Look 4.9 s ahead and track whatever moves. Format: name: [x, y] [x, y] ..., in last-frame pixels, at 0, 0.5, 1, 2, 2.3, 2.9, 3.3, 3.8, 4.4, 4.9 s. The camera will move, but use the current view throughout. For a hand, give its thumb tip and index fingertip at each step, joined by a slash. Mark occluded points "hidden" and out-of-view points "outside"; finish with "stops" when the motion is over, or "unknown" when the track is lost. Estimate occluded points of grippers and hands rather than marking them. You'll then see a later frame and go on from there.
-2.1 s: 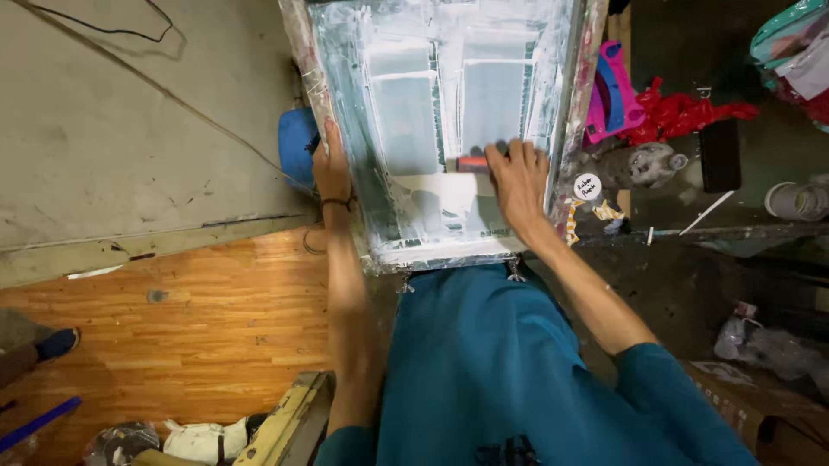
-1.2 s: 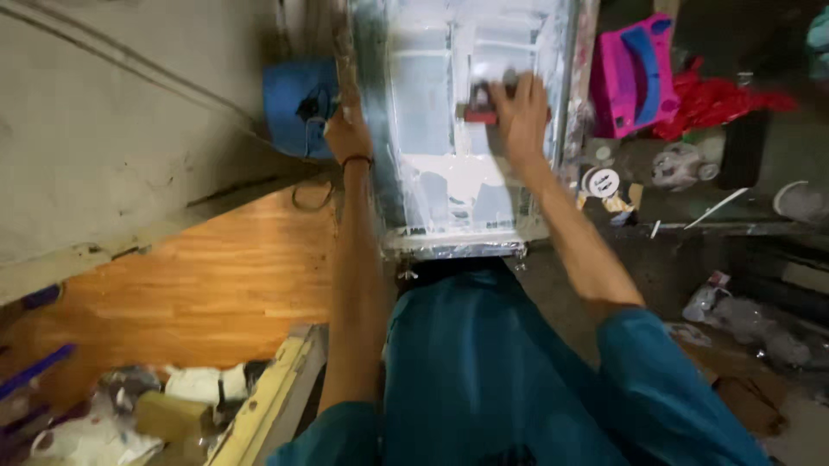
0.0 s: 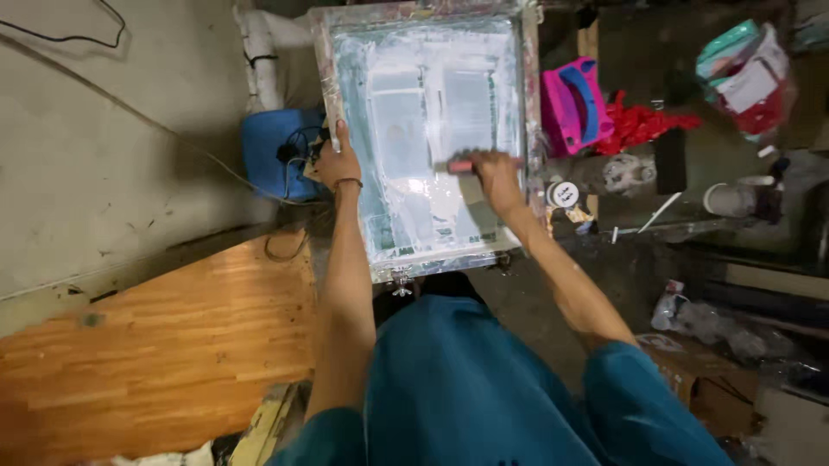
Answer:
squeegee with red handle: [486, 163] [461, 208] [419, 112] [403, 118] [416, 182] [520, 234] [503, 256] [503, 251] [504, 245] [502, 240]
screen printing frame: [433, 136] [443, 143] [453, 152] [435, 145] [432, 138] [442, 143] [433, 141] [437, 139] [439, 145] [427, 152]
left hand: [342, 121]/[345, 148] [332, 141]/[338, 155] [333, 154]/[338, 161] [337, 126]/[340, 146] [333, 122]/[336, 141] [332, 135]/[333, 150] [329, 126]/[318, 124] [336, 128]/[330, 140] [331, 131]/[324, 140] [322, 128]/[335, 142]
right hand: [478, 166]/[471, 166] [455, 224]/[446, 210] [407, 123]/[403, 118] [401, 120]/[393, 122] [409, 189]/[398, 186] [510, 240]/[502, 233] [490, 261]/[483, 250] [490, 259]/[483, 249] [497, 255]/[485, 239] [500, 260]/[489, 229]

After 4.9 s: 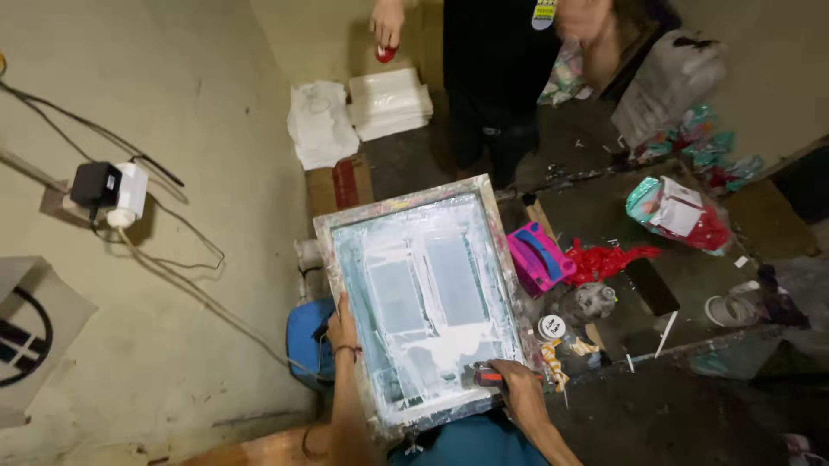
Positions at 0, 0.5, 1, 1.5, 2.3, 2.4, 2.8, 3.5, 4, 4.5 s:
squeegee with red handle: [505, 377] [506, 378] [506, 384] [489, 395] [502, 371] [505, 370] [495, 364] [503, 364] [513, 375] [502, 358]
screen printing frame: [424, 308] [424, 302] [422, 298] [426, 293] [421, 296] [422, 296] [417, 290] [415, 293] [422, 298] [426, 296]
left hand: [342, 300]/[355, 312] [342, 302]/[354, 320] [341, 303]/[350, 314] [340, 300]/[353, 315] [338, 302]/[349, 315] [339, 303]/[346, 312] [338, 288]/[353, 305] [335, 307]/[347, 322] [351, 321]/[346, 306] [346, 304]/[348, 304]
right hand: [509, 398]/[490, 366] [506, 392]/[490, 366] [503, 403]/[495, 372] [474, 401]/[472, 378] [502, 388]/[492, 362] [497, 380]/[494, 360] [492, 363]/[486, 342] [496, 374]/[493, 354] [509, 388]/[503, 372] [500, 373]/[487, 350]

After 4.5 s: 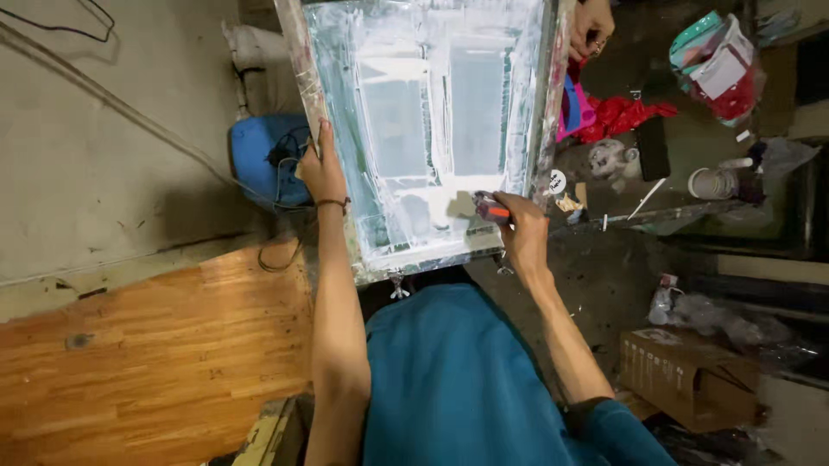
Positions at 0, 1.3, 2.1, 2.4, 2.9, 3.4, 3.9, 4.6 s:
squeegee with red handle: [508, 214] [471, 57] [465, 133] [498, 190] [491, 92] [489, 70] [470, 157] [408, 139]
left hand: [328, 126]/[325, 126] [332, 132]/[336, 145] [327, 121]/[336, 141] [329, 123]/[322, 136] [315, 147]/[323, 119] [326, 124]/[336, 148] [325, 120]/[333, 143] [329, 127]/[337, 145]
right hand: [501, 227]/[494, 203] [468, 79]/[452, 49] [459, 142]/[449, 133] [488, 199]/[477, 191] [489, 96]/[480, 102] [493, 83]/[474, 72] [473, 166]/[463, 162] [400, 149]/[390, 136]

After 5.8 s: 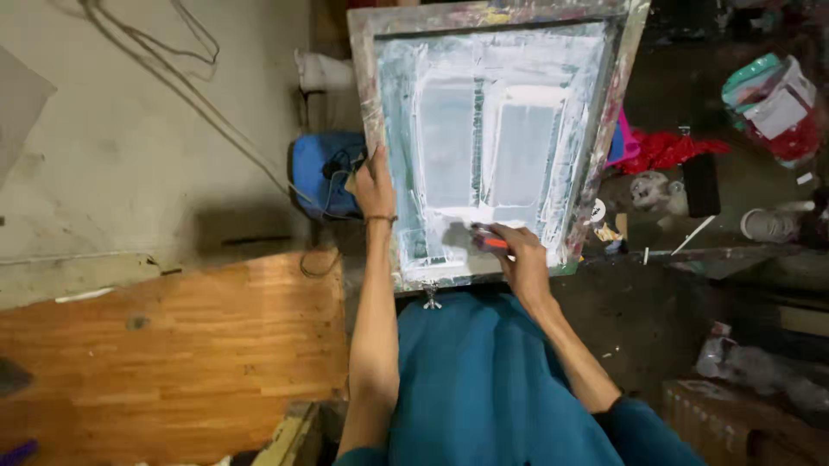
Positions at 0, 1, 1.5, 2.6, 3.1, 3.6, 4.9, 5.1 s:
squeegee with red handle: [506, 242] [562, 89] [512, 221] [533, 190] [523, 176] [519, 78] [562, 241] [562, 241]
screen printing frame: [486, 153] [480, 150] [478, 144] [473, 151] [479, 146] [481, 141] [462, 147] [464, 158]
left hand: [382, 151]/[384, 153] [376, 151]/[368, 150] [375, 147]/[367, 150] [381, 157]/[373, 153] [378, 152]/[379, 150] [380, 150]/[385, 154] [376, 148]/[367, 148] [367, 147]/[353, 142]
right hand: [497, 261]/[491, 236] [555, 92]/[551, 76] [507, 230]/[501, 218] [523, 204]/[522, 191] [529, 179]/[513, 165] [509, 79]/[503, 56] [606, 191]/[690, 199] [620, 192]/[685, 203]

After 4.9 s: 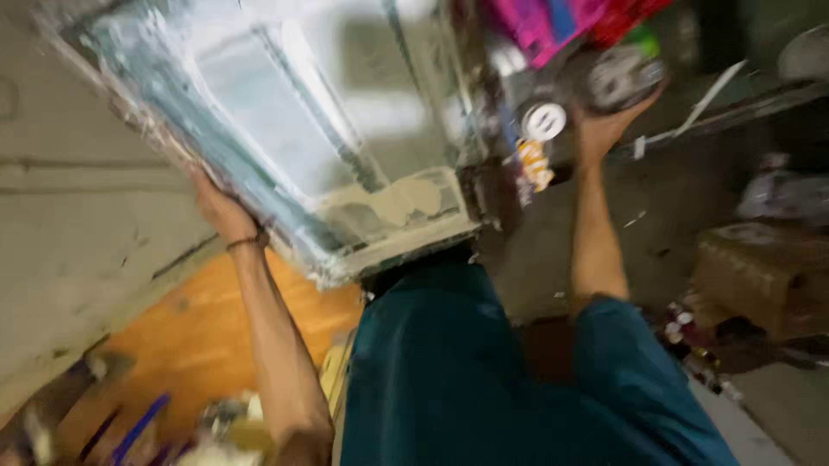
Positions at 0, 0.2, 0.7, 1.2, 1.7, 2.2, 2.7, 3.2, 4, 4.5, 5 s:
squeegee with red handle: [499, 188] [499, 188] [499, 188] [499, 188] [499, 188] [499, 188] [499, 188] [499, 188] [468, 190] [433, 201] [416, 219]
screen printing frame: [330, 104] [345, 113] [346, 130] [358, 137] [350, 140] [354, 134] [328, 100] [332, 115] [346, 151] [343, 158] [327, 156]
ink-stained plastic bottle: [617, 78] [628, 73] [526, 264] [414, 285] [411, 286] [411, 287] [655, 188] [644, 74] [618, 93] stops
left hand: [193, 175]/[205, 158] [189, 171]/[188, 154] [202, 168]/[239, 184] [211, 167]/[236, 193] [205, 172]/[217, 149] [204, 166]/[183, 136] [197, 155]/[200, 151] [192, 171]/[191, 159] [212, 167]/[179, 160] [203, 179]/[233, 162] [196, 189]/[231, 165]
right hand: [562, 83]/[684, 70] [589, 71]/[683, 69] [512, 299]/[555, 249] [418, 303]/[427, 262] [416, 297]/[424, 265] [417, 314]/[424, 245] [591, 208]/[692, 193] [604, 67]/[715, 63] [461, 214]/[460, 204] [435, 223]/[418, 207] [417, 238]/[394, 220]

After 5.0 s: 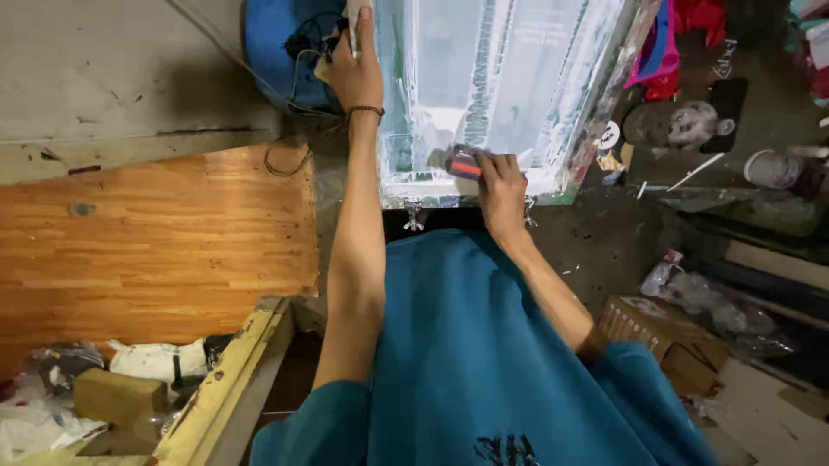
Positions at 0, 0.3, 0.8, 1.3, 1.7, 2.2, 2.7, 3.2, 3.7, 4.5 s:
squeegee with red handle: [486, 170] [468, 136] [455, 149] [497, 142] [498, 185] [496, 190] [494, 187] [499, 167] [527, 166] [555, 132]
screen printing frame: [492, 58] [492, 56] [494, 58] [495, 65] [492, 80] [489, 84] [489, 89] [492, 92] [487, 99] [495, 66]
left hand: [365, 25]/[376, 31] [365, 23]/[381, 41] [364, 24]/[372, 26] [366, 23]/[370, 5] [366, 26]/[370, 45] [363, 31]/[367, 48] [371, 31]/[364, 50] [363, 32]/[365, 52] [352, 45]/[363, 47] [366, 18]/[372, 20]
right hand: [488, 184]/[479, 159] [470, 149]/[460, 125] [454, 162]/[443, 141] [502, 153]/[493, 129] [501, 199]/[490, 185] [500, 201]/[486, 187] [497, 194]/[485, 175] [501, 197]/[496, 153] [534, 192]/[526, 158] [553, 157]/[556, 123]

